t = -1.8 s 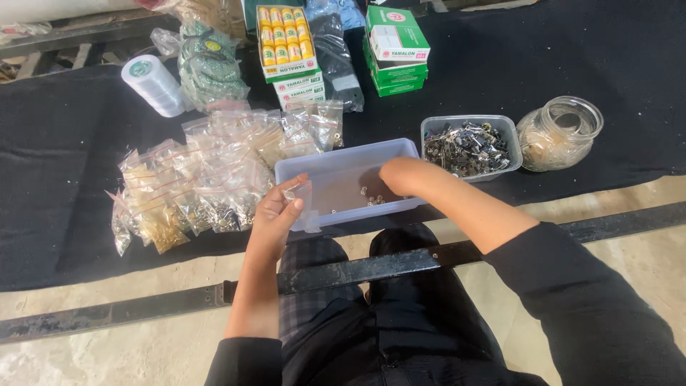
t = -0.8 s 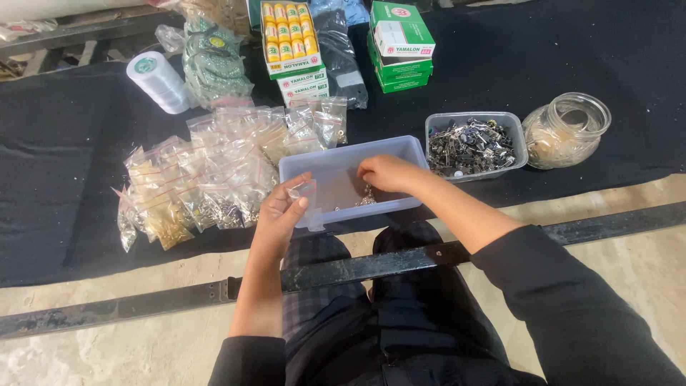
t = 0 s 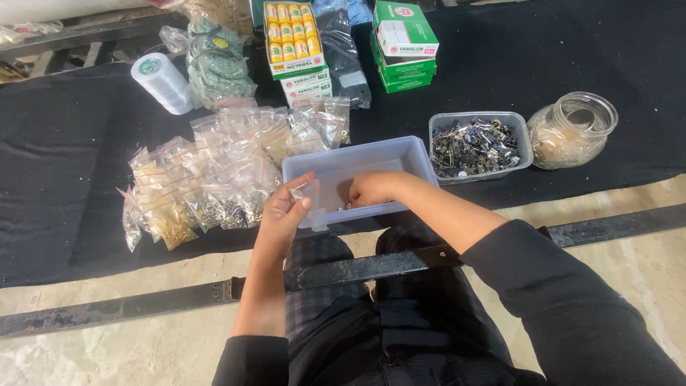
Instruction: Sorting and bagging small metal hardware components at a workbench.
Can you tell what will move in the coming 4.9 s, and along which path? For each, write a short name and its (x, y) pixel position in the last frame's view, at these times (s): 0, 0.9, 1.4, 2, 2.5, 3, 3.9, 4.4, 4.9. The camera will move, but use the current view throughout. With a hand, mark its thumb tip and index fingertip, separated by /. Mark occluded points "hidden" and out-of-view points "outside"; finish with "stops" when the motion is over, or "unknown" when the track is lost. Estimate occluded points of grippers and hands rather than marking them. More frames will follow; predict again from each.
small clear zip bag: (310, 204) (323, 173) (329, 180) (332, 184) (301, 171) (302, 171) (307, 173) (308, 173) (315, 177)
bunch of small silver metal rings: (347, 206) (355, 204) (355, 204) (355, 204) (344, 204) (354, 202) (371, 200) (372, 200) (366, 201)
left hand: (311, 198)/(308, 175) (335, 181)/(313, 152) (346, 186)/(331, 165) (347, 193)/(341, 182) (308, 166)/(292, 153) (313, 169)/(294, 152) (316, 171)/(298, 152) (315, 170)/(297, 153) (328, 176)/(313, 156)
right hand: (353, 212)/(358, 212) (371, 207)/(370, 207) (361, 183)/(353, 180) (332, 176)/(333, 175) (344, 199)/(338, 204) (352, 210)/(349, 212) (370, 205)/(381, 199) (382, 204)/(381, 202) (369, 205)/(365, 200)

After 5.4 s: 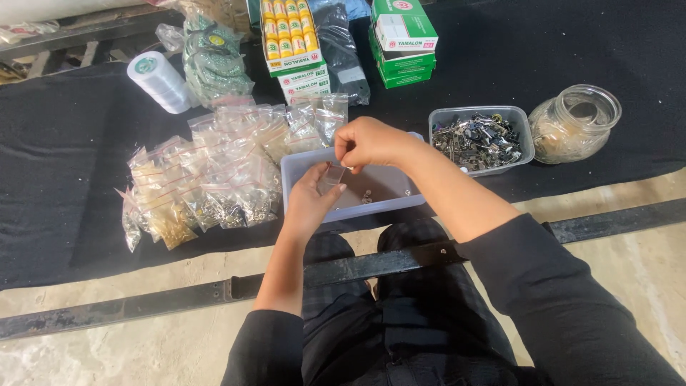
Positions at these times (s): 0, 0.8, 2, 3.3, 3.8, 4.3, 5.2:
bunch of small silver metal rings: (346, 166) (330, 182) hidden hidden hidden hidden hidden
right hand: (345, 166)/(338, 160) (326, 166)/(326, 166) (356, 211)/(353, 214) (377, 174)/(377, 175) (362, 204)/(362, 207) (378, 208)/(375, 207) (359, 177)/(352, 169)

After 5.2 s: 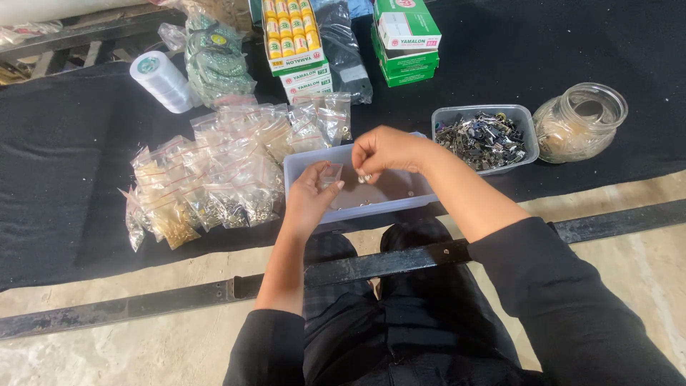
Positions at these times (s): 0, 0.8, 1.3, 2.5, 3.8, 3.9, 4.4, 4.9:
left hand: (342, 183)/(328, 164) (343, 185)/(330, 168) (341, 183)/(329, 167) (327, 175)/(309, 155) (332, 176)/(317, 156) stops
right hand: (361, 177)/(354, 169) (333, 162)/(327, 160) (327, 166)/(325, 164) (351, 180)/(378, 208) (367, 216)/(399, 212) (369, 218)/(400, 213) (381, 219)/(387, 211) (374, 210)/(363, 203)

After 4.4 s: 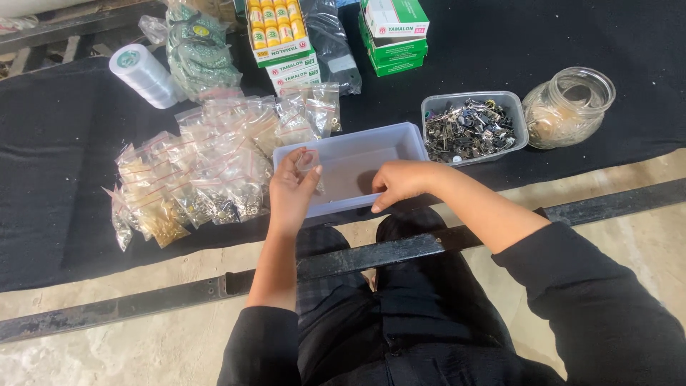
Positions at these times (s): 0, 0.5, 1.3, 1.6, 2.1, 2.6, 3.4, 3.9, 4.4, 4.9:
small clear zip bag: (311, 169) (310, 170) (317, 168) (316, 172) (297, 164) (282, 159) stops
bunch of small silver metal rings: (318, 190) (317, 190) hidden hidden (308, 177) (296, 173) hidden hidden hidden hidden
left hand: (322, 168)/(305, 149) (323, 169)/(306, 149) (332, 173)/(317, 156) (331, 174)/(318, 165) (300, 159)/(283, 139) (293, 159)/(272, 140) (299, 159)/(279, 141) stops
right hand: (374, 211)/(379, 203) (366, 202)/(355, 196) (322, 154)/(315, 146) (316, 155)/(308, 156) (330, 163)/(330, 166) (300, 209)/(316, 218) (374, 179)/(366, 186) (391, 195)/(387, 203) (412, 184)/(408, 190) (413, 179)/(409, 184)

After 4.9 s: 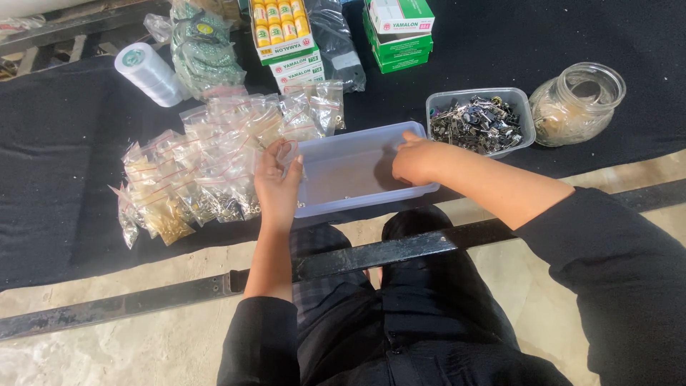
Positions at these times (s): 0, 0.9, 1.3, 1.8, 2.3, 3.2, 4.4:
small clear zip bag: (288, 160) (308, 161) (312, 161) (310, 163) stops
left hand: (303, 158)/(284, 140) (319, 167)/(304, 145) (323, 169)/(307, 149) (322, 171)/(307, 148) (325, 172)/(311, 151) stops
right hand: (419, 177)/(415, 182) (348, 153)/(346, 149) (335, 150)/(337, 148) (406, 176)/(402, 176) (371, 163)/(371, 166) (416, 163)/(414, 165) (370, 167)/(369, 166)

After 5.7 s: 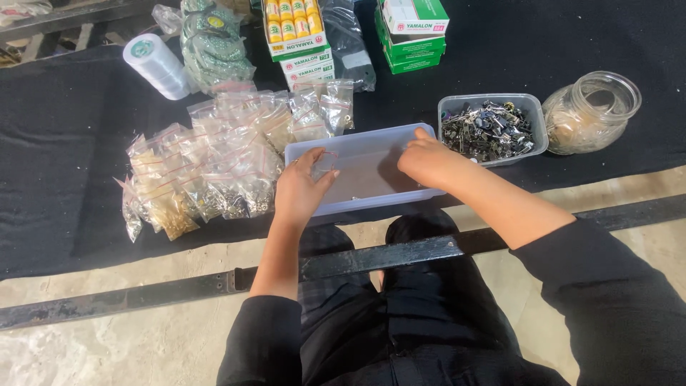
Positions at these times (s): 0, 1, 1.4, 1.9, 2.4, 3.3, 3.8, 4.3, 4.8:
small clear zip bag: (325, 165) (325, 165) (324, 166) (319, 154) (331, 167) (378, 109) (353, 115) (361, 109) (361, 109)
bunch of small silver metal rings: hidden hidden hidden (329, 169) (337, 183) (372, 127) (355, 126) (364, 122) (364, 122)
left hand: (337, 173)/(322, 151) (336, 172)/(321, 151) (339, 173)/(322, 155) (297, 145)/(299, 125) (315, 147)/(331, 140) (323, 176)/(320, 154) (308, 228)/(273, 197) (324, 235)/(306, 204) (454, 154)/(433, 115)
right hand: (415, 167)/(421, 175) (396, 168)/(396, 169) (330, 154)/(331, 156) (342, 150)/(333, 123) (342, 179)/(347, 172) (391, 105)/(387, 101) (366, 112)/(362, 104) (419, 113)/(417, 85) (547, 139)/(541, 136)

